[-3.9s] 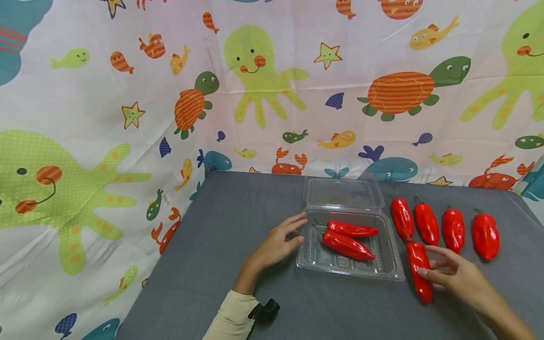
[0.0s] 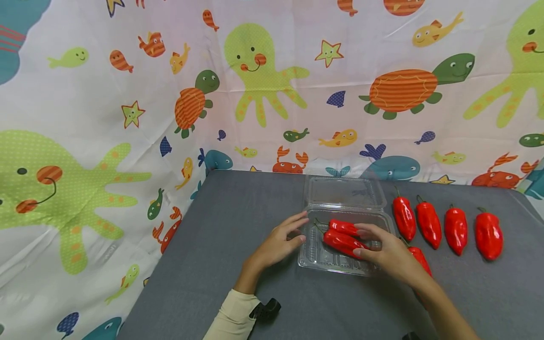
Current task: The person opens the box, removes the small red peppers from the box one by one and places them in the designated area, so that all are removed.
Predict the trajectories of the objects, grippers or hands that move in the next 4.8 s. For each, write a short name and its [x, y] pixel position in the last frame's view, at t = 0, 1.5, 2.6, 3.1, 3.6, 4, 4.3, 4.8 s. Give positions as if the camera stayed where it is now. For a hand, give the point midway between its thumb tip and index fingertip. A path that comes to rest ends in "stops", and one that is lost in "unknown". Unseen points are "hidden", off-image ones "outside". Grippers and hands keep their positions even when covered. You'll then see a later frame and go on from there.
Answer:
small red pepper: [345, 245] [342, 247] [346, 242] [363, 238] [387, 241] [405, 245] [418, 250] [436, 259]
right hand: [354, 237] [347, 244] [351, 240] [368, 235] [391, 237] [408, 240] [423, 244] [440, 254]

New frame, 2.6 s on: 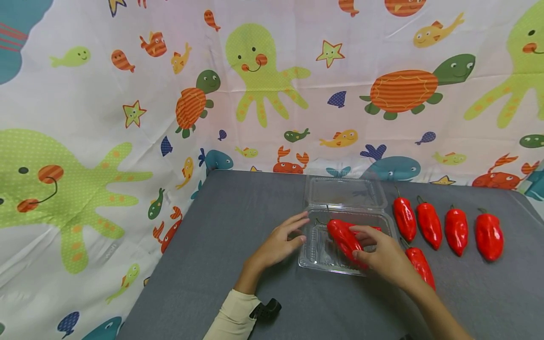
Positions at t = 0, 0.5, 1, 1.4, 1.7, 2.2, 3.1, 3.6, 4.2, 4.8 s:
small red pepper: [347, 242] [364, 238] [388, 241] [406, 245] [420, 250] [437, 260] [449, 277] [449, 280] [452, 280] [460, 285]
right hand: [352, 240] [368, 235] [392, 237] [408, 241] [423, 244] [441, 255] [456, 279] [455, 282] [457, 279] [452, 256]

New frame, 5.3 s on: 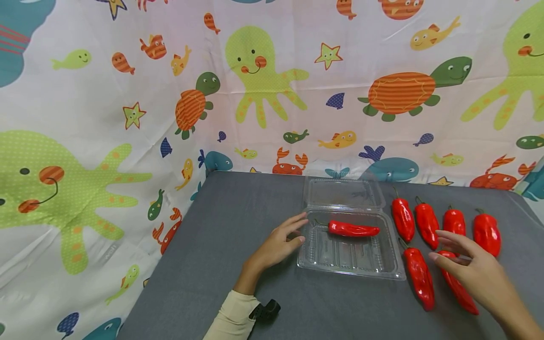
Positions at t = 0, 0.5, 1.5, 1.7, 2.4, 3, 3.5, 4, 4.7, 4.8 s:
small red pepper: [352, 230] [352, 230] [352, 230] [352, 230] [352, 230] [348, 234] [345, 237] [343, 239] [348, 235] [351, 235]
right hand: [432, 239] [406, 230] [365, 226] [358, 226] [348, 230] [346, 235] [345, 239] [345, 241] [350, 238] [352, 237]

